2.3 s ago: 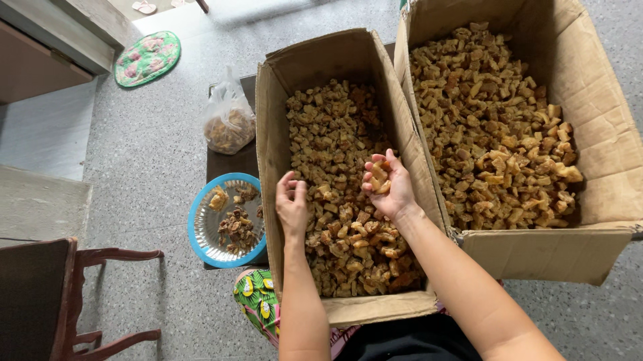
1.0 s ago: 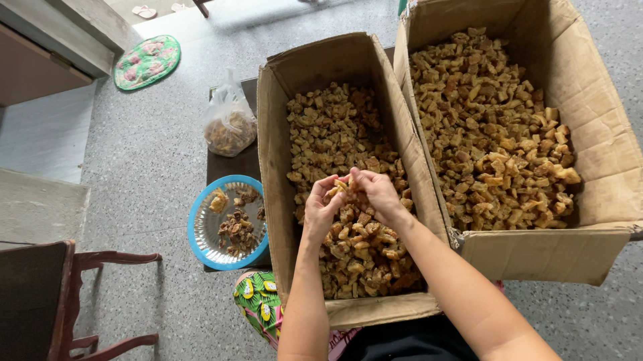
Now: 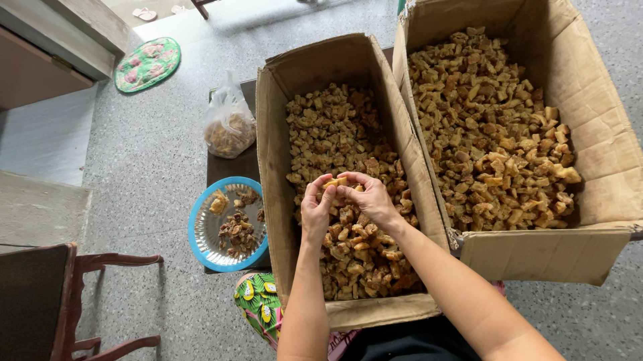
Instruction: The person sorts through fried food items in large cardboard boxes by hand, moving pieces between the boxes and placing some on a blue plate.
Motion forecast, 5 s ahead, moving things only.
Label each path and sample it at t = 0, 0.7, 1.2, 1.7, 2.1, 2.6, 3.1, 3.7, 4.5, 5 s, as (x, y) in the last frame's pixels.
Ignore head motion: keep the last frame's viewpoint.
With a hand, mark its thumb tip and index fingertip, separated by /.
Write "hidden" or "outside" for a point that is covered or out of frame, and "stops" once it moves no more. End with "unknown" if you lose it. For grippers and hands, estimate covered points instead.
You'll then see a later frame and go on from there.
handful of golden fried pieces: (337, 183) (338, 183) (336, 184) (351, 190) (339, 193) (346, 200) (349, 202) (347, 199) (341, 206) (339, 197)
left hand: (331, 187)/(330, 175) (335, 187)/(327, 178) (341, 190)/(332, 173) (335, 198)/(332, 185) (329, 187)/(336, 186) (335, 188)/(343, 187) (342, 192)/(344, 183) (340, 183)/(349, 194) (332, 187)/(344, 189) (325, 184)/(334, 189)
right hand: (340, 187)/(336, 177) (344, 186)/(346, 178) (354, 179)/(350, 179) (360, 172)/(349, 178) (353, 172)/(348, 189) (349, 180)/(342, 195) (351, 180)/(351, 197) (346, 181)/(353, 184) (346, 184)/(338, 190) (348, 180)/(340, 182)

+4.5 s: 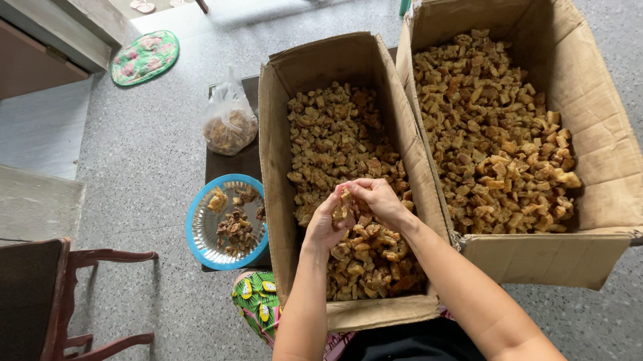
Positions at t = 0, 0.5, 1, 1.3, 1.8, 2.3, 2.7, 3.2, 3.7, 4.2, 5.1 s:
handful of golden fried pieces: (344, 206) (342, 196) (346, 189) (360, 189) hidden hidden hidden hidden hidden hidden hidden
handful of golden fried pieces: hidden hidden hidden (345, 200) (344, 194) (341, 184) (343, 188) (336, 190) (337, 183) (340, 185) (342, 194)
left hand: (336, 187)/(347, 189) (328, 184)/(337, 189) (332, 183)/(333, 187) (329, 183)/(347, 185) (339, 198)/(334, 172) (332, 187)/(332, 180) (331, 186)/(336, 178) (325, 180)/(335, 179) (325, 178)/(334, 173) (340, 185)/(337, 180) (321, 182)/(329, 181)
right hand: (350, 184)/(341, 190) (352, 180)/(344, 181) (353, 185)/(348, 183) (357, 174)/(351, 176) (465, 139)/(474, 128) (343, 190)/(345, 176) (350, 184)/(343, 179) (343, 198)/(337, 184) (346, 181)/(343, 181) (339, 200)/(336, 186) (353, 202)/(339, 177)

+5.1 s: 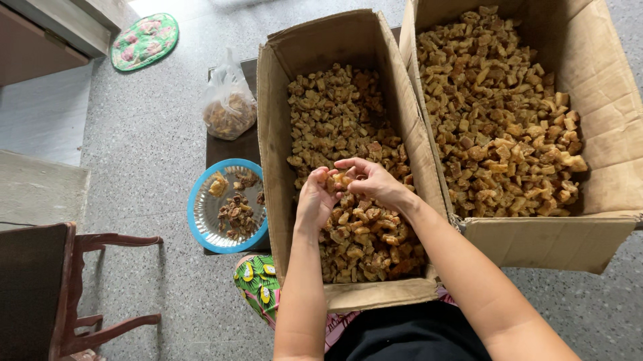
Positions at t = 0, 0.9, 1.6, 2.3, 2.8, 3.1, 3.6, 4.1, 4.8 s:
handful of golden fried pieces: (339, 182) (364, 171) (370, 165) (346, 170) (352, 175) (381, 161) hidden hidden hidden
left hand: (318, 169)/(325, 168) (330, 169)/(332, 158) (378, 184)/(364, 169) (340, 172)/(339, 164) (325, 169)/(327, 159) (316, 167)/(313, 155) (410, 226)/(407, 189) (367, 190)/(367, 178) (342, 172)/(341, 164)
right hand: (350, 189)/(335, 164) (364, 164)/(360, 151) (386, 137)/(369, 154) (349, 166)/(345, 172) (361, 158)/(345, 160) (381, 130)/(367, 143) (483, 116)/(498, 104) (371, 142)/(369, 134) (354, 158)/(344, 165)

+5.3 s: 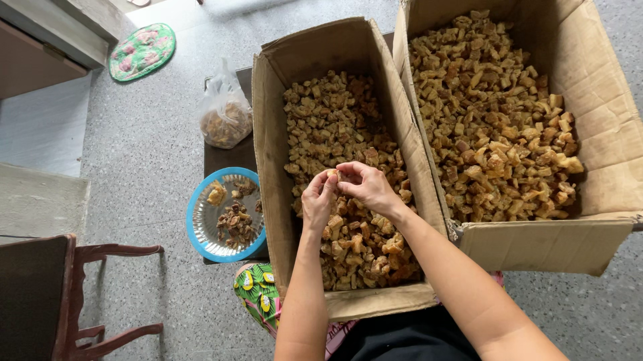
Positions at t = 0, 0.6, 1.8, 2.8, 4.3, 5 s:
handful of golden fried pieces: (336, 175) (339, 172) (326, 176) (355, 180) (339, 170) (334, 179)
left hand: (334, 176)/(335, 170) (330, 174)/(335, 161) (314, 174)/(329, 170) (348, 183)/(349, 168) (334, 177)/(331, 161) (318, 172)/(330, 167)
right hand: (338, 184)/(339, 167) (361, 165)/(347, 163) (336, 185)/(334, 184) (361, 163)/(350, 167) (344, 174)/(342, 173) (339, 178)/(338, 175)

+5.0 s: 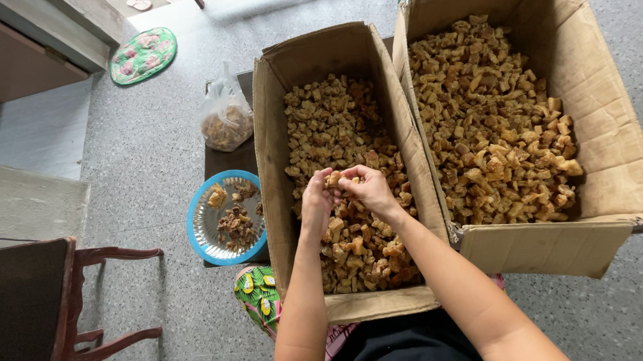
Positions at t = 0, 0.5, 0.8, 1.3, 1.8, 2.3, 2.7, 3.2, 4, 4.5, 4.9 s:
handful of golden fried pieces: (335, 180) (328, 183) (353, 185) (387, 152) hidden hidden hidden hidden hidden hidden hidden
left hand: (319, 173)/(331, 169) (309, 175)/(328, 182) (332, 178)/(332, 171) (337, 183)/(331, 174) (373, 223)/(345, 191) (358, 201)/(350, 186) (351, 196)/(343, 166) (329, 189)/(317, 164) (336, 187)/(330, 166) (347, 190)/(336, 167) (323, 176)/(334, 168)
right hand: (340, 180)/(339, 177) (340, 183)/(333, 180) (354, 172)/(347, 173) (386, 132)/(375, 142) (464, 125)/(478, 110) (369, 165)/(369, 159) (356, 165)/(344, 170) (375, 152)/(357, 165) (356, 165)/(346, 172) (349, 172)/(341, 175) (355, 170)/(343, 172)

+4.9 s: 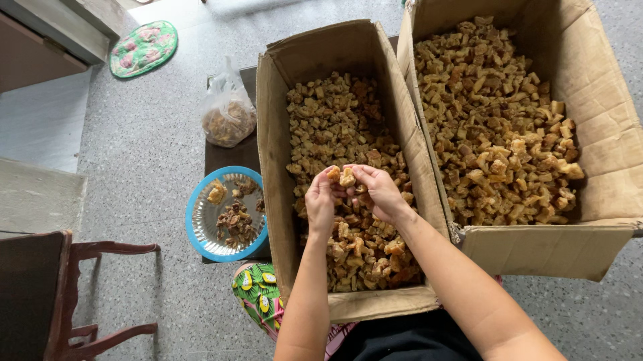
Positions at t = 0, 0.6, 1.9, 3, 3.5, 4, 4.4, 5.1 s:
handful of golden fried pieces: (343, 178) (336, 182) (475, 146) hidden hidden hidden hidden hidden
handful of golden fried pieces: hidden hidden hidden (351, 181) (347, 176) (341, 174) stops
left hand: (324, 174)/(335, 166) (335, 179)/(337, 177) (339, 185)/(333, 172) (346, 166)/(347, 162) (331, 174)/(343, 164) (339, 177)/(336, 166) (335, 175)/(328, 171) (342, 176)/(339, 172)
right hand: (356, 169)/(344, 170) (345, 176)/(340, 175) (483, 114)/(473, 118) (375, 147)/(372, 139) (365, 161)/(351, 168) (351, 169)/(341, 168) (353, 164)/(345, 171) (346, 180)/(341, 168)

